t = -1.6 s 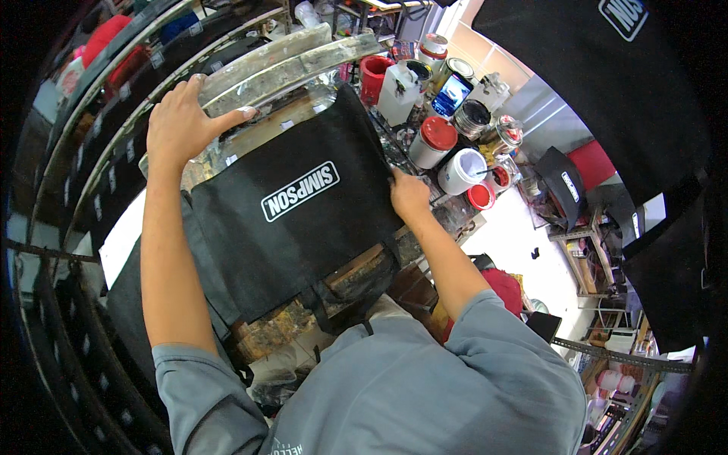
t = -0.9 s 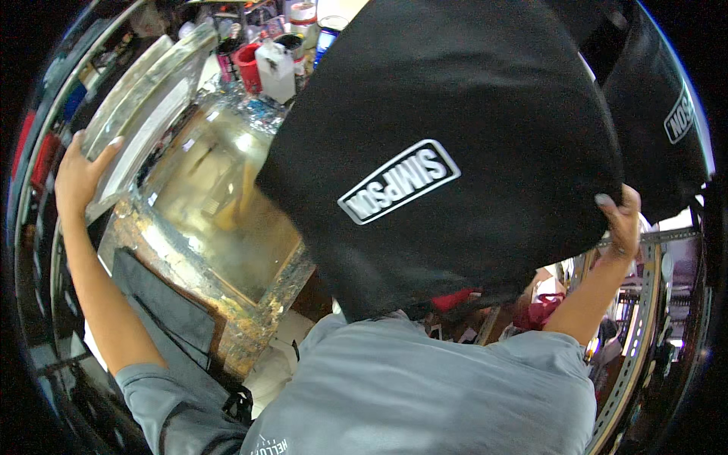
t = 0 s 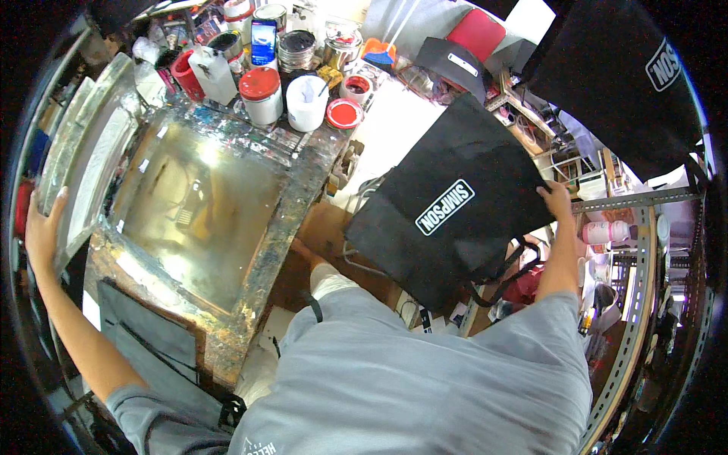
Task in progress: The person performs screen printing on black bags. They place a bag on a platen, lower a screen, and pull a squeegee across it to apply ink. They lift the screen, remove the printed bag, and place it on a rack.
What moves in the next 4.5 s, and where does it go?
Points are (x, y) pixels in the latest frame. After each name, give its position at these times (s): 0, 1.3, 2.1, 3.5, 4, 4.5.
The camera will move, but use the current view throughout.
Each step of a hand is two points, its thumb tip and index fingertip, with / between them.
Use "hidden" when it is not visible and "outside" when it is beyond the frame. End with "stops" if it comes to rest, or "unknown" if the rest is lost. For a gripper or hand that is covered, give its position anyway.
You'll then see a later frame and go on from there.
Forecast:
black tote bag: (453, 205) (301, 269) hidden hidden hidden hidden
black tote bag: (154, 347) (154, 347) (157, 396) (176, 238) (188, 235) (192, 265)
screen printing frame: (97, 165) (107, 202) (87, 177) (73, 192) (67, 184) (108, 202)
wooden squeegee: (65, 139) (79, 197) (61, 180) (44, 186) (42, 186) (75, 191)
left hand: (58, 197)/(34, 192) (112, 215)/(57, 202) (169, 359)/(159, 368) (220, 201)/(193, 183) (237, 205)/(200, 191) (97, 309)/(94, 265)
right hand: (536, 189)/(541, 182) (81, 207)/(85, 184) (53, 178)/(64, 149) (30, 191)/(55, 159) (27, 194)/(53, 160) (69, 207)/(75, 172)

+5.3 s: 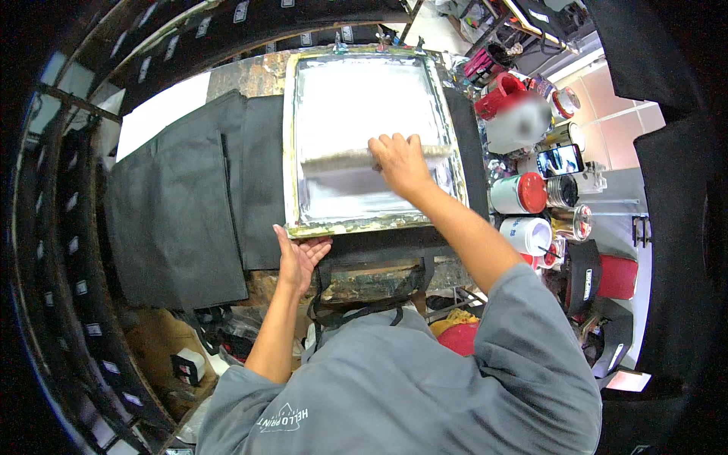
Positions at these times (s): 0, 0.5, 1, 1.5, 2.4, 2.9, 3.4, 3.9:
black tote bag: (358, 247) (358, 247) (358, 247) (358, 247) (358, 247) (358, 247) (362, 179) (392, 214)
screen printing frame: (371, 139) (371, 145) (371, 145) (371, 145) (382, 132) (406, 75) (415, 69) (422, 54)
wooden squeegee: (373, 159) (370, 121) (363, 132) (367, 199) (374, 167) (455, 93) stops
left hand: (272, 227)/(308, 225) (341, 161)/(319, 149) (338, 140)/(321, 129) (341, 207)/(327, 191) (303, 206)/(249, 175) (381, 102)/(352, 20) (373, 89)/(349, 6) (372, 71)/outside
right hand: (381, 165)/(376, 151) (377, 126)/(372, 110) (398, 138)/(396, 127) (404, 200)/(402, 189) (397, 176)/(424, 154) (484, 136)/(494, 126) (465, 203)/(487, 204) (483, 254)/(487, 246)

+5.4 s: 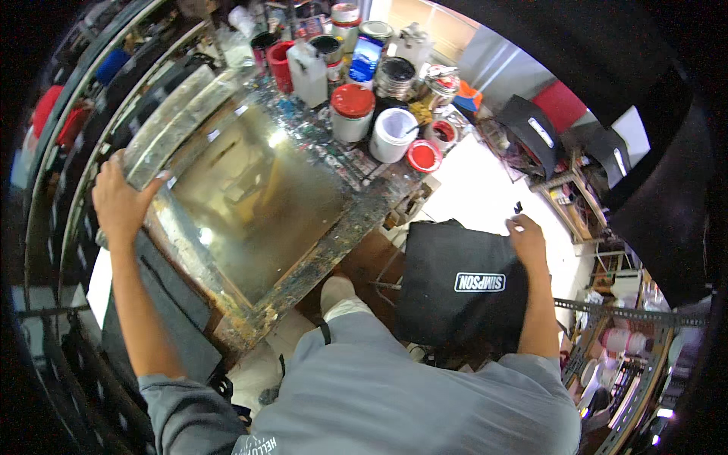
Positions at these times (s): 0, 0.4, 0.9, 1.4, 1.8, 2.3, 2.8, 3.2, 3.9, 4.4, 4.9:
black tote bag: (464, 284) (440, 257) (440, 257) (440, 257) (440, 257) (440, 257) (440, 257) hidden hidden hidden hidden
black tote bag: (176, 318) (176, 318) (176, 318) (176, 318) (176, 318) (176, 318) (176, 318) (176, 318) (149, 330) (131, 326) (209, 210)
screen printing frame: (182, 131) (196, 138) (200, 134) (197, 132) (203, 132) (206, 133) (197, 144) (169, 165) (153, 134) (143, 121) (143, 120)
wooden squeegee: (168, 114) (168, 114) (168, 114) (168, 114) (168, 114) (168, 114) (168, 114) (168, 114) (121, 119) (116, 101) (112, 111)
red plastic lid: (423, 156) (423, 156) (429, 162) (434, 158) (430, 134) (395, 120) (394, 118) hidden hidden hidden hidden
left hand: (159, 173)/(120, 148) (177, 190)/(136, 162) (160, 184)/(126, 154) (159, 184)/(126, 153) (162, 185)/(128, 153) (169, 183)/(129, 153) (177, 183)/(138, 153) (179, 179)/(133, 146) (184, 301)/(176, 310) (137, 306)/(140, 310) (280, 150)/(274, 149)
right hand: (510, 228)/(518, 228) (239, 171)/(247, 155) (417, 179)/(450, 165) (428, 178)/(454, 158) (423, 153)/(447, 125) (392, 140)/(416, 111) (386, 131)/(420, 118) (177, 118)/(184, 91) (123, 85)/(150, 69) (118, 86)/(141, 70) (102, 102)/(140, 81)

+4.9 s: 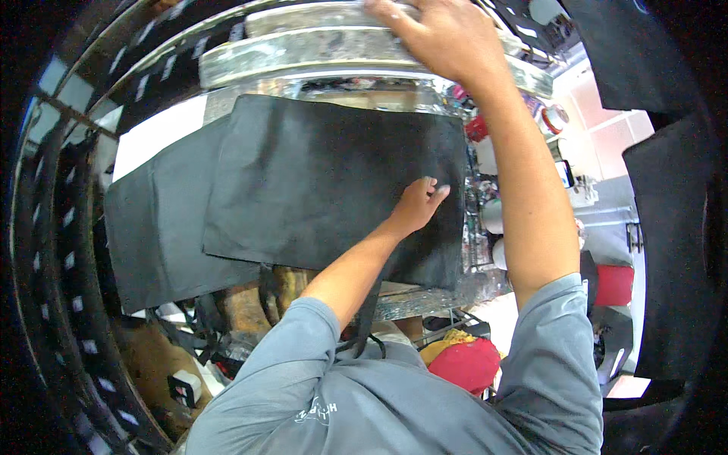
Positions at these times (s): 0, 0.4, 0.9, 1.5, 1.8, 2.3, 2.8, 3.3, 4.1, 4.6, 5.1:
black tote bag: (336, 188) (357, 204) (355, 203) (369, 215) (357, 208) (364, 274) stops
screen printing frame: (364, 55) (385, 53) (361, 48) (378, 112) (370, 83) (356, 136) (363, 165) (365, 167) (364, 173) (364, 167) (366, 163)
wooden squeegee: (364, 17) (379, 22) (331, 20) (384, 71) (358, 50) (368, 126) (379, 194) (370, 157) (398, 130) (440, 166) (420, 159)
left hand: (441, 197)/(433, 186) (396, 260)/(383, 210) (404, 257)/(391, 209) (372, 243)/(358, 190) (388, 297)/(376, 251) (256, 232)/(292, 174) (266, 254)/(308, 249) (271, 258)/(307, 252) (291, 250)/(311, 264) (298, 249)/(314, 260) (289, 241)/(310, 255)
right hand: outside/(422, 26) outside/(430, 23) outside/(425, 26) (380, 55)/(427, 72) (381, 28)/(427, 46) (380, 136)/(415, 112) (393, 213)/(394, 184) (377, 168)/(375, 145) (406, 131)/(412, 115) (436, 180)/(448, 162) (412, 173)/(428, 154)

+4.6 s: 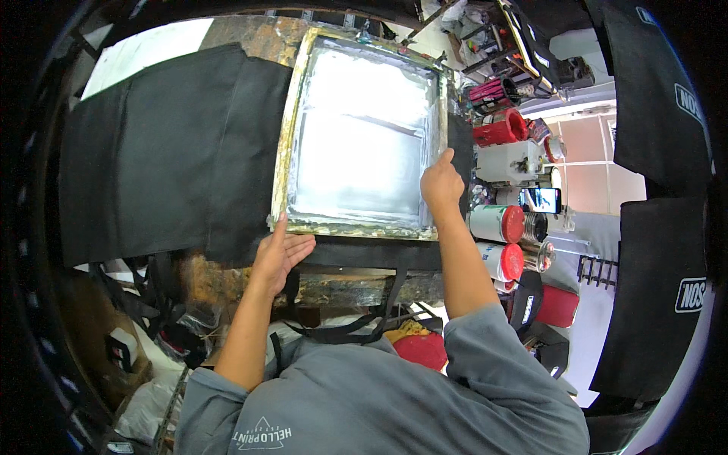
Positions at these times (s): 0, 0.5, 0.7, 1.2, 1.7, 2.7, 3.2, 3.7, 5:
black tote bag: (347, 254) (347, 254) (347, 254) (347, 254) (347, 254) (347, 254) (347, 254) (342, 177) (448, 359)
screen printing frame: (362, 136) (366, 133) (364, 135) (365, 144) (365, 144) (371, 142) (432, 96) (494, 91) (433, 67)
wooden squeegee: (438, 154) (420, 142) (388, 95) (375, 98) (370, 146) (369, 217) (460, 72) hidden hidden
left hand: (279, 214)/(289, 229) (271, 204)/(285, 222) (304, 220)/(305, 240) (346, 97)/(329, 81) (344, 151)/(316, 139) (281, 237)/(259, 207) (450, 143)/(455, 16) (490, 92)/outside (497, 66)/outside
right hand: (435, 167)/(450, 153) (414, 155)/(434, 139) (407, 128)/(415, 103) (406, 119)/(411, 106) (406, 165)/(411, 149) (405, 226)/(411, 208) (515, 82)/(525, 96) (432, 228)/(461, 226) (505, 431)/(504, 429)

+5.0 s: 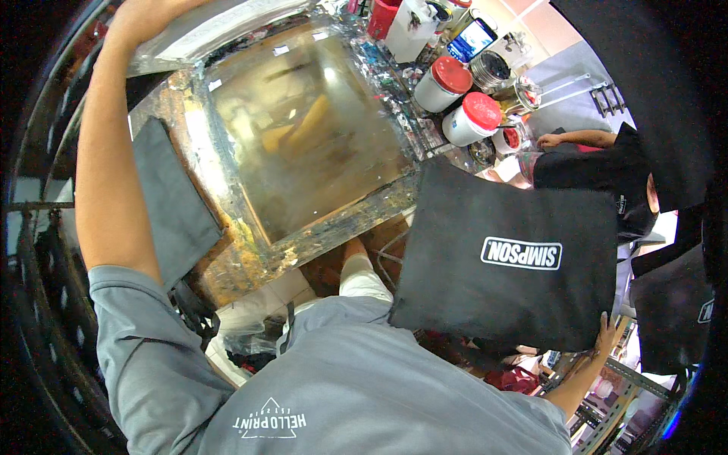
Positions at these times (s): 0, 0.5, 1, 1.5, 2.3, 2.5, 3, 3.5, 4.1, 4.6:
black tote bag: (506, 256) (507, 269) (563, 246) hidden hidden hidden hidden hidden hidden hidden
black tote bag: (176, 205) (176, 205) (176, 205) (176, 205) (124, 239) (122, 242) (164, 216) (270, 152) (283, 138) (281, 136)
screen printing frame: (222, 28) (215, 28) (247, 12) (217, 46) (216, 23) (215, 22) (228, 24) (215, 31) (206, 2) (200, 6)
wooden squeegee: hidden hidden hidden (200, 7) outside outside outside outside outside outside
left hand: outside (225, 1)/outside (233, 24)/(182, 9) (233, 143)/(206, 117) (153, 200)/(150, 203) (148, 204)/(152, 211) (248, 161)/(248, 164) (390, 106)/(382, 100) (310, 92)/(276, 70) (314, 87)/(279, 65)
right hand: (603, 311)/(602, 309) (589, 295)/(595, 296) (461, 134)/(467, 103) outside outside outside outside outside outside outside

